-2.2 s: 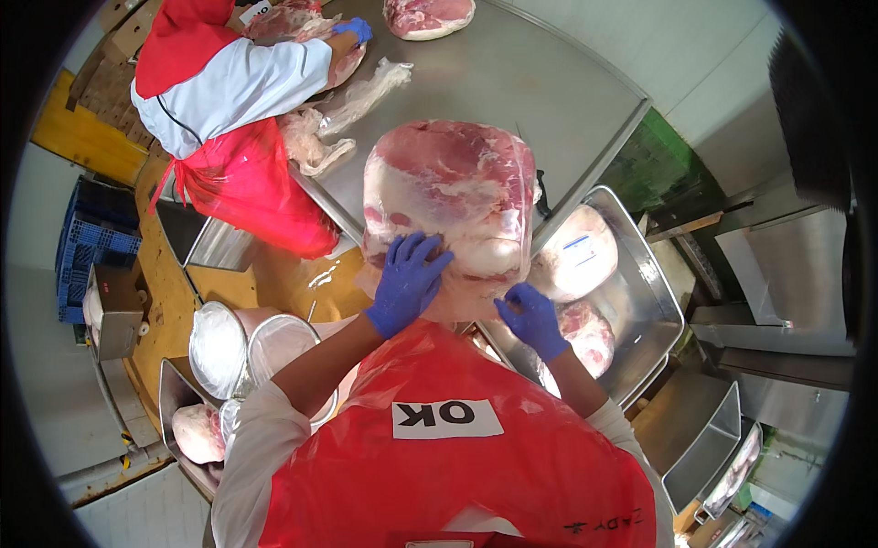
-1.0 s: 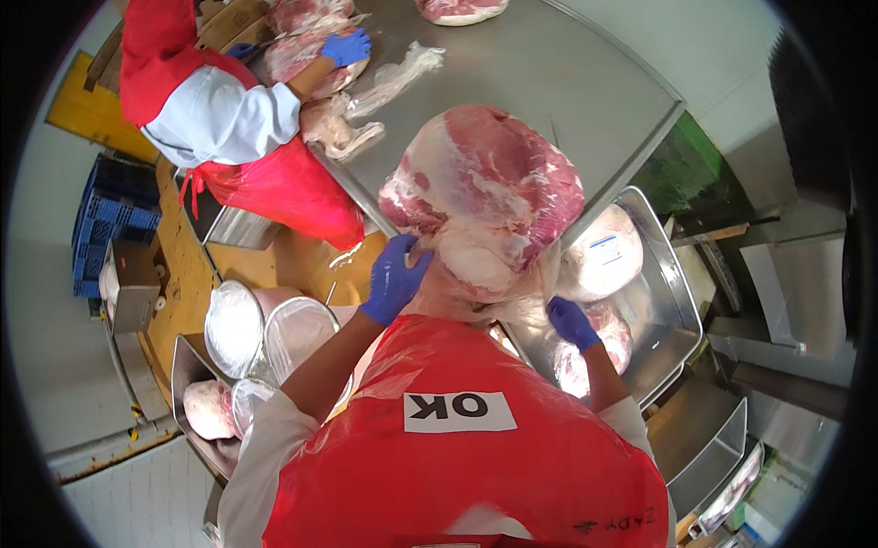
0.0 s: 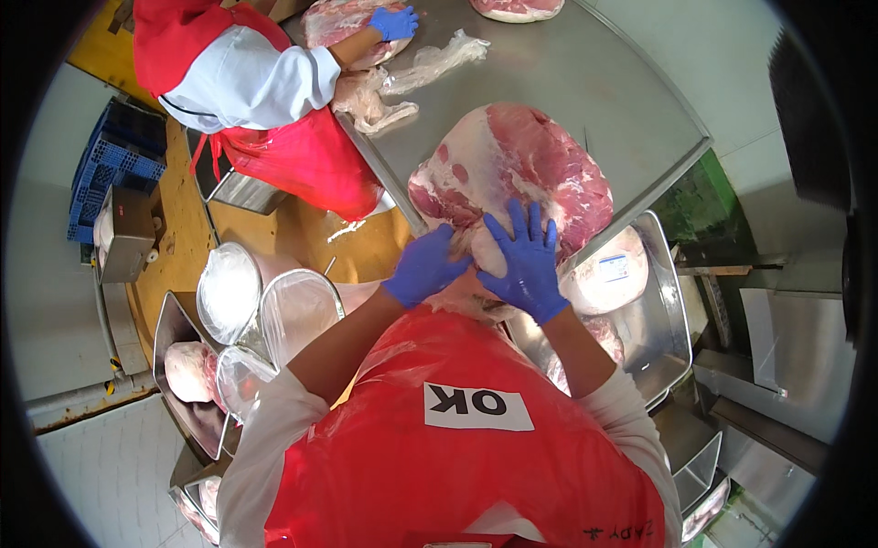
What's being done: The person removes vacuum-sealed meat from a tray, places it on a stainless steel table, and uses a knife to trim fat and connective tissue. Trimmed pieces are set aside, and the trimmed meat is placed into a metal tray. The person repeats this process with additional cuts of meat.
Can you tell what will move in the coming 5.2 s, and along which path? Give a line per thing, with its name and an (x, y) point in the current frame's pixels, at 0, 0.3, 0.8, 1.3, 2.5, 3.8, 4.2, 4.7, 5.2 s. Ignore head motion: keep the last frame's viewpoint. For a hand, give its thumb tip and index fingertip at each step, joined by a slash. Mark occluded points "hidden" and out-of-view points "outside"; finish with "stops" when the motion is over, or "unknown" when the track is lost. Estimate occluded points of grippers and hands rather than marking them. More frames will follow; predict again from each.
clear plastic vacuum bag: (464, 295) (465, 290) (471, 295) (490, 298) (515, 289) (524, 291) (526, 292) (531, 289) (510, 282)
left hand: (462, 254)/(452, 239) (450, 252)/(447, 245) (443, 256)/(442, 252) (463, 280)/(463, 271) (506, 254)/(535, 200) (537, 229)/(541, 161) (541, 231)/(543, 166) (540, 227)/(541, 166) (527, 239)/(526, 162)
right hand: (484, 269)/(494, 212) (483, 270)/(489, 212) (492, 275)/(493, 219) (500, 268)/(509, 205) (502, 266)/(505, 259) (536, 245)/(535, 245) (532, 256)/(526, 255) (502, 313)/(503, 307) (526, 255)/(523, 251)

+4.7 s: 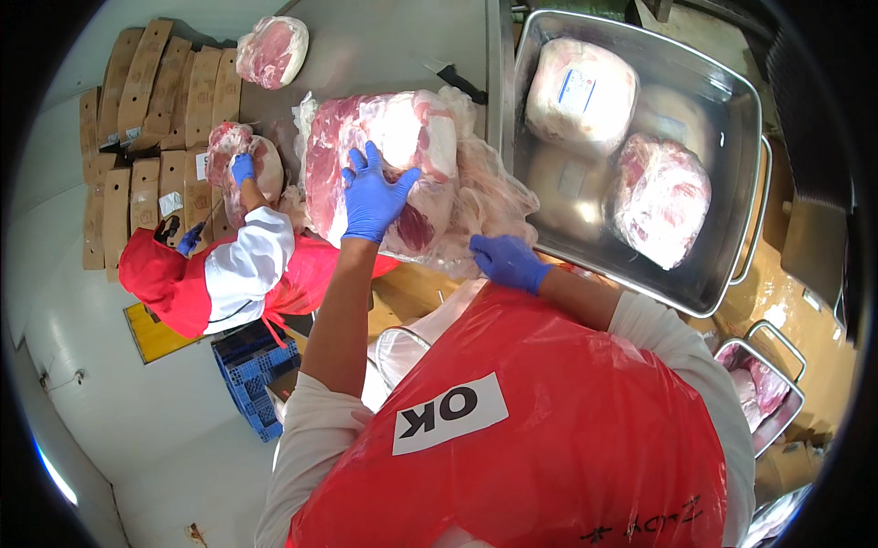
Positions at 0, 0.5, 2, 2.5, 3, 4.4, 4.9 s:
large raw pork leg cut: (381, 170) (379, 162) (379, 161) (375, 161) (373, 158) hidden (370, 155)
left hand: (416, 175)/(366, 145) (420, 193)/(352, 160) (414, 209)/(347, 174) (402, 196)/(337, 169) (391, 189)/(332, 172) unknown
right hand: (475, 257)/(476, 249) (460, 190)/(458, 188) (444, 170)/(438, 161) (439, 188)/(443, 188) (434, 204)/(436, 208) (421, 197)/(420, 202) (425, 197)/(424, 207)

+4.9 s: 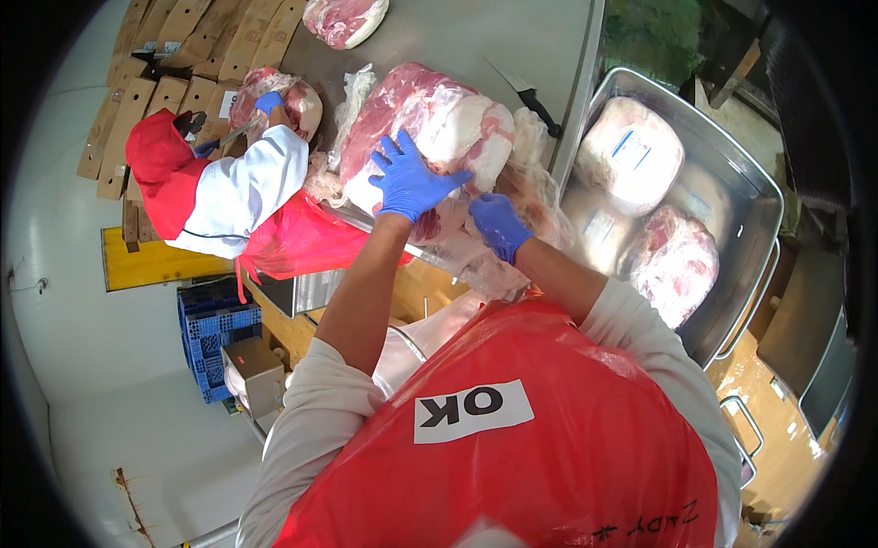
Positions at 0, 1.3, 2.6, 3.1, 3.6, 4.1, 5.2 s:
large raw pork leg cut: (425, 144) (427, 146) (438, 184) (447, 181) (447, 184) (465, 181) (465, 171)
clear plastic vacuum bag: (510, 226) (495, 232) (442, 251) (441, 256) (461, 256) (471, 254) (481, 256)
left hand: (469, 178)/(396, 133) (462, 218)/(472, 222) (409, 217)/(424, 224) (381, 204)/(389, 206) (354, 219)/(348, 211) (356, 222)/(354, 201) (346, 194)/(361, 185)
right hand: (472, 204)/(467, 214) (506, 265)/(500, 228) (422, 207)/(386, 163) (422, 157)/(406, 131) (441, 147)/(428, 119) (529, 100)/(530, 102) (546, 110)/(560, 99)

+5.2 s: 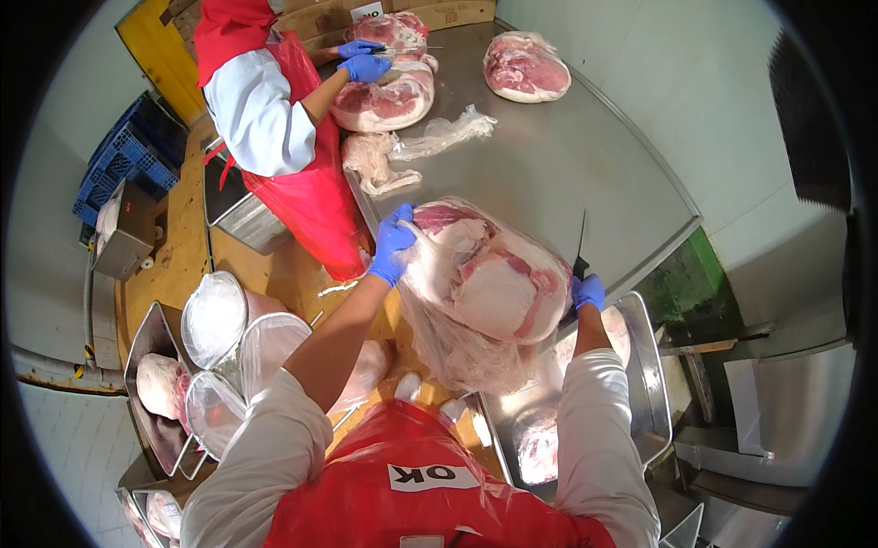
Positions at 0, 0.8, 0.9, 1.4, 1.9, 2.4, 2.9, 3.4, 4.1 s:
large raw pork leg cut: (486, 270) (520, 279) (521, 275) (524, 278) (520, 277) (522, 271) (523, 270) stops
clear plastic vacuum bag: (464, 351) (451, 338) (449, 336) (443, 333) (439, 325) (450, 332) (454, 336) (443, 333) (449, 329)
black-handled knife: (580, 258) (449, 341) (400, 318) (384, 238) (424, 232) (423, 290) (388, 310) (392, 259) (454, 276)
left hand: (407, 203)/(420, 208) (438, 195)/(447, 207) (442, 195)/(450, 208) (441, 194)/(448, 205) (436, 194)/(444, 215) (437, 190)/(441, 210) stops
right hand: (573, 281)/(587, 281) (580, 419)/(605, 388) (555, 431)/(571, 395) (534, 318)/(531, 283) (550, 333)/(540, 290) (562, 379)/(569, 351) (580, 406)/(581, 361) (532, 354)/(520, 302) (574, 377)/(575, 345)

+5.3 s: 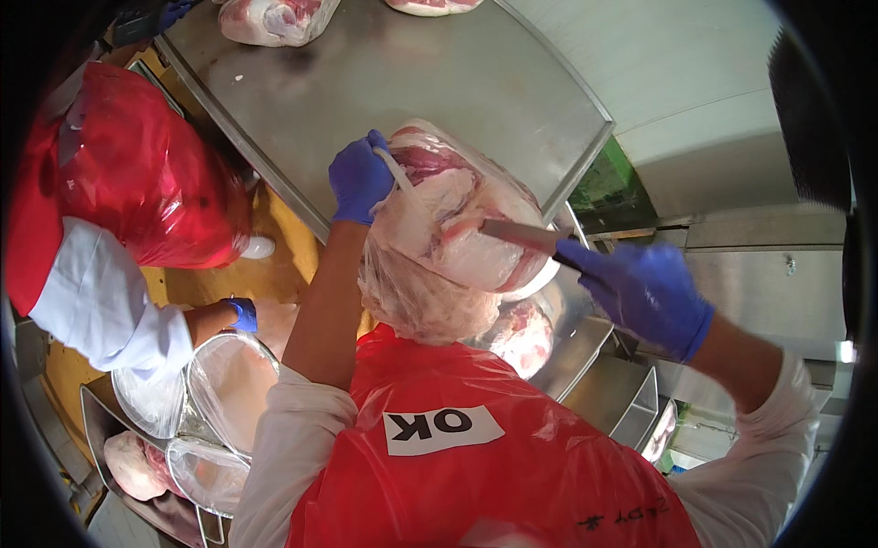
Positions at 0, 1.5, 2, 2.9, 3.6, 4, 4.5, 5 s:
large raw pork leg cut: (461, 208) (462, 169) (416, 184) (415, 178) (486, 178) (498, 180) (493, 180) (485, 191)
clear plastic vacuum bag: (423, 295) (470, 305) (487, 302) (466, 303) (426, 291) (452, 291) (452, 291) (443, 300)
black-handled knife: (543, 241) (553, 224) (513, 253) (527, 182) (543, 241) (581, 188) (553, 190) (566, 152)
left hand: (378, 132)/(378, 152) (456, 265)/(452, 262) (449, 280)/(441, 282) (344, 186)/(328, 143) (322, 237)/(324, 232) (419, 207)/(393, 184) (443, 177)/(404, 166) (410, 191)/(410, 198)
right hand: (594, 283)/(568, 253) (582, 233)/(584, 229) (547, 264)/(546, 263) (506, 207)/(499, 193) (525, 279)/(523, 268) (560, 223)/(565, 211) (539, 217)/(542, 200) (556, 183)/(555, 170)

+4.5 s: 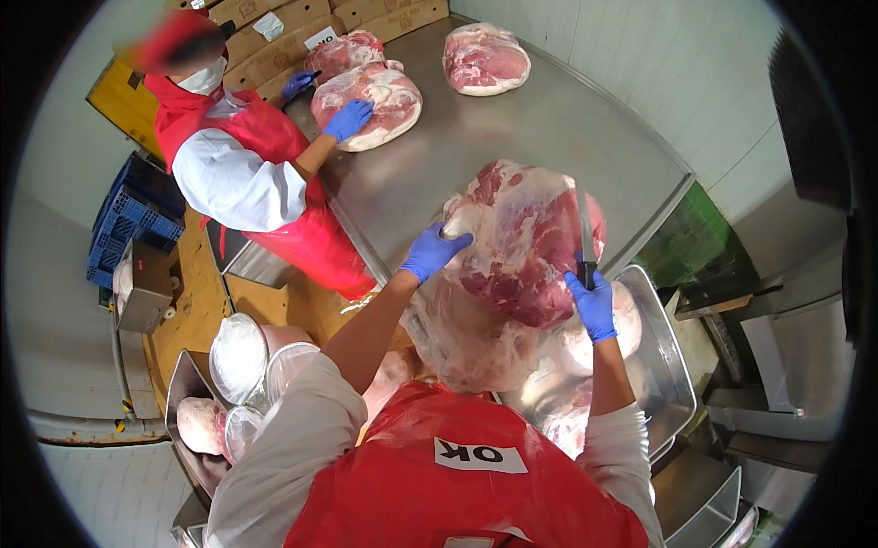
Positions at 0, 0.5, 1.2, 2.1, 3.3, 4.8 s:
large raw pork leg cut: (521, 241) (527, 255) (518, 264) (514, 265) (504, 259) (491, 190)
clear plastic vacuum bag: (471, 336) (463, 345) (443, 339) (435, 332) (479, 353) (501, 317)
black-handled knife: (586, 247) (606, 207) (608, 210) (606, 219) (603, 246) (584, 241)
left hand: (469, 239)/(448, 231) (447, 251)/(454, 258) (431, 277)/(428, 283) (427, 274)/(427, 287) (466, 330)/(426, 273) (487, 333)/(474, 287)
right hand: (570, 275)/(576, 259) (596, 241)/(597, 228) (595, 241)/(597, 236) (594, 248)/(597, 242) (579, 266)/(584, 273) (516, 305)/(523, 295)

